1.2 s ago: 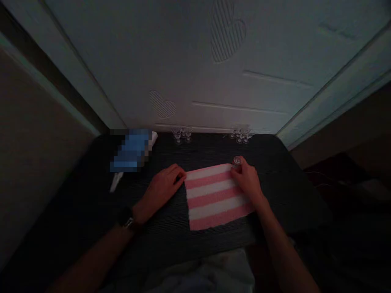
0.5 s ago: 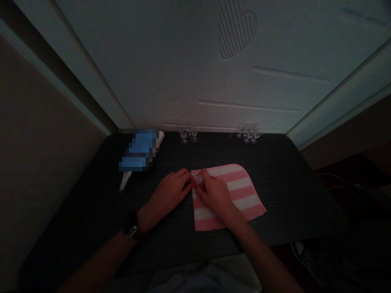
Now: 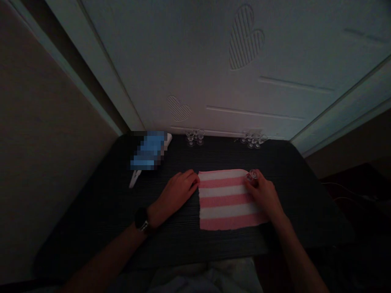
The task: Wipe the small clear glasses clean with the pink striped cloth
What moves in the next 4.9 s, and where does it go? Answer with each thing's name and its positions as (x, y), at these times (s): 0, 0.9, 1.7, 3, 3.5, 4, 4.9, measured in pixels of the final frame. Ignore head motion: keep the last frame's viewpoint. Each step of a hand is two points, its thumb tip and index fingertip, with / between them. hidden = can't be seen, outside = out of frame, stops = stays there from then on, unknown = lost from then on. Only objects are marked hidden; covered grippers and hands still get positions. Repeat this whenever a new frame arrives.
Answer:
small clear stemmed glass: (252, 176) (218, 188) (209, 183) (232, 184) (209, 194) (261, 192) (211, 192)
left hand: (197, 184)/(198, 185) (200, 189)/(199, 190) (200, 187)/(201, 186) (202, 193)/(201, 194) (200, 196)/(199, 198) (201, 194)/(200, 197) (202, 197)/(203, 196)
right hand: (248, 181)/(248, 178) (215, 193)/(217, 184) (208, 191)/(207, 185) (228, 192)/(227, 187) (206, 200)/(206, 195) (256, 196)/(258, 195) (207, 198)/(208, 193)

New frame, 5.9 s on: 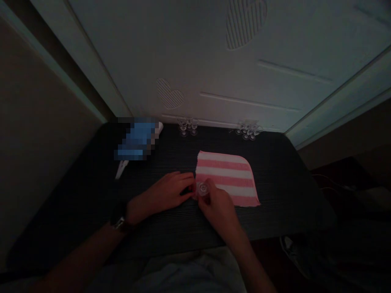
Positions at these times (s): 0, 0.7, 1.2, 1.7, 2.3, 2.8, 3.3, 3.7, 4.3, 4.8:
small clear stemmed glass: (202, 190) (269, 198) (239, 182) (207, 184) (216, 183) (246, 189) (184, 173) (235, 188) (230, 183) (227, 212)
left hand: (193, 193)/(193, 192) (194, 191)/(192, 194) (190, 186)/(188, 188) (204, 191)/(209, 181) (213, 187)/(215, 183) (246, 193)/(248, 192) (189, 179)/(188, 175) (235, 189)/(236, 190) (205, 201)/(216, 186) (198, 197)/(199, 199)
right hand: (203, 196)/(204, 189) (261, 201)/(262, 199) (232, 186)/(230, 181) (209, 194)/(207, 186) (251, 194)/(249, 187) (253, 194)/(248, 187) (251, 193)/(248, 188) (254, 191)/(248, 186) (228, 191)/(227, 186) (220, 225)/(217, 211)

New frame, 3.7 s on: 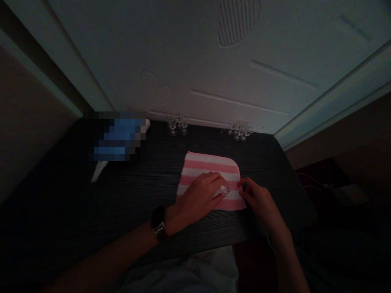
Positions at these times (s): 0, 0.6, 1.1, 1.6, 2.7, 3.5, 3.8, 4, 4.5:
small clear stemmed glass: (224, 190) (219, 185) (215, 216) (217, 213) (228, 175) (194, 163) (188, 164) (188, 163) (230, 160)
pink and white striped cloth: (211, 181) (211, 181) (212, 182) (212, 183) (214, 197) (213, 192) stops
left hand: (224, 192)/(225, 192) (193, 204)/(205, 189) (185, 200)/(187, 202) (186, 195)/(190, 195) (183, 181)/(185, 179) (180, 171)/(183, 170) (179, 171)/(182, 172) stops
right hand: (243, 193)/(238, 187) (217, 193)/(216, 188) (208, 230)/(205, 215) (209, 228)/(207, 214) (219, 181)/(217, 177) (192, 168)/(188, 164) (188, 168)/(182, 166) (187, 168)/(183, 165) (228, 161)/(225, 161)

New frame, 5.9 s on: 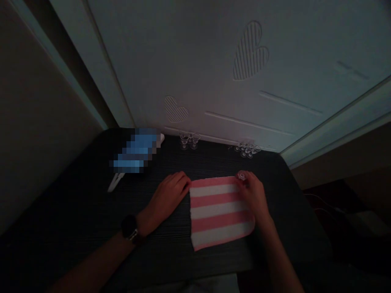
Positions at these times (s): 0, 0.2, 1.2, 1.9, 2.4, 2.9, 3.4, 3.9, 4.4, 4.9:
small clear stemmed glass: (242, 177) (208, 176) (242, 174) (245, 174) (197, 162) (226, 176) (206, 169) (243, 186) (232, 175) (242, 185)
left hand: (190, 186)/(191, 187) (189, 186)/(190, 187) (226, 182)/(232, 170) (245, 179)/(248, 178) (200, 168)/(201, 162) (227, 182)/(230, 181) (210, 176)/(211, 171) (240, 190)/(245, 189) (235, 182)/(236, 179) (239, 188)/(242, 190)
right hand: (241, 179)/(238, 177) (206, 181)/(202, 177) (243, 181)/(240, 171) (258, 191)/(244, 182) (259, 193)/(245, 183) (260, 193)/(245, 184) (260, 192)/(247, 184) (256, 200)/(247, 194) (259, 199)/(247, 195) (259, 197)/(249, 196)

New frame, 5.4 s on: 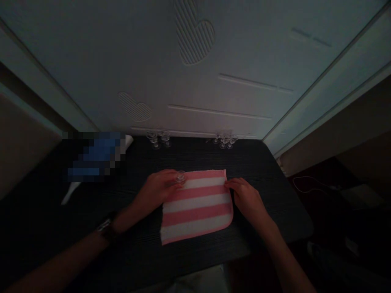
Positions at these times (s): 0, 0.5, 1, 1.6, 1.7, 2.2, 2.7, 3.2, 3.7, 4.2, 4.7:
small clear stemmed glass: (180, 179) (212, 188) (160, 189) (191, 193) (190, 195) (169, 203) (172, 204) (233, 198) (197, 198) (219, 201) (211, 233)
left hand: (184, 184)/(188, 181) (213, 191)/(217, 191) (165, 196)/(168, 191) (175, 203)/(181, 192) (168, 208)/(175, 196) (159, 209)/(165, 202) (158, 206)/(163, 206) (161, 206)/(163, 207) (161, 206)/(163, 207) (156, 208)/(163, 206) (165, 236)/(173, 233)
right hand: (235, 188)/(223, 188) (237, 195)/(222, 188) (237, 196)/(223, 187) (191, 199)/(191, 197) (190, 200)/(190, 197) (171, 209)/(165, 202) (172, 210)/(168, 202) (228, 202)/(227, 200) (195, 206)/(192, 199) (213, 208)/(212, 202) (205, 245)/(203, 233)

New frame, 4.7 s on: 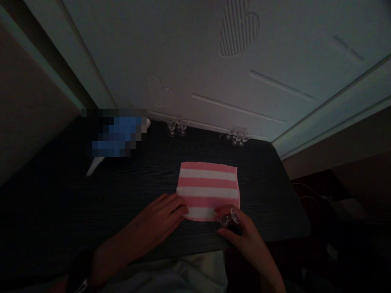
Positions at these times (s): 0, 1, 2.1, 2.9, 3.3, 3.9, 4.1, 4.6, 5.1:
small clear stemmed glass: (227, 220) (261, 247) (261, 178) (220, 188) (202, 181) (201, 178) (232, 179) (237, 188) (226, 194)
pink and white striped cloth: (208, 190) (204, 213) (205, 191) stops
left hand: (183, 217)/(190, 216) (192, 222)/(203, 213) (176, 169)/(176, 160) (184, 200)/(189, 182) (184, 200)/(189, 182) (183, 200)/(188, 183) (184, 201)/(189, 183) (178, 199)/(185, 182) (177, 197)/(182, 188)
right hand: (220, 230)/(219, 219) (251, 258)/(248, 239) (253, 184)/(253, 176) (216, 190)/(215, 183) (203, 184)/(198, 180) (201, 181)/(199, 178) (227, 182)/(226, 180) (234, 190)/(234, 185) (226, 197)/(226, 192)

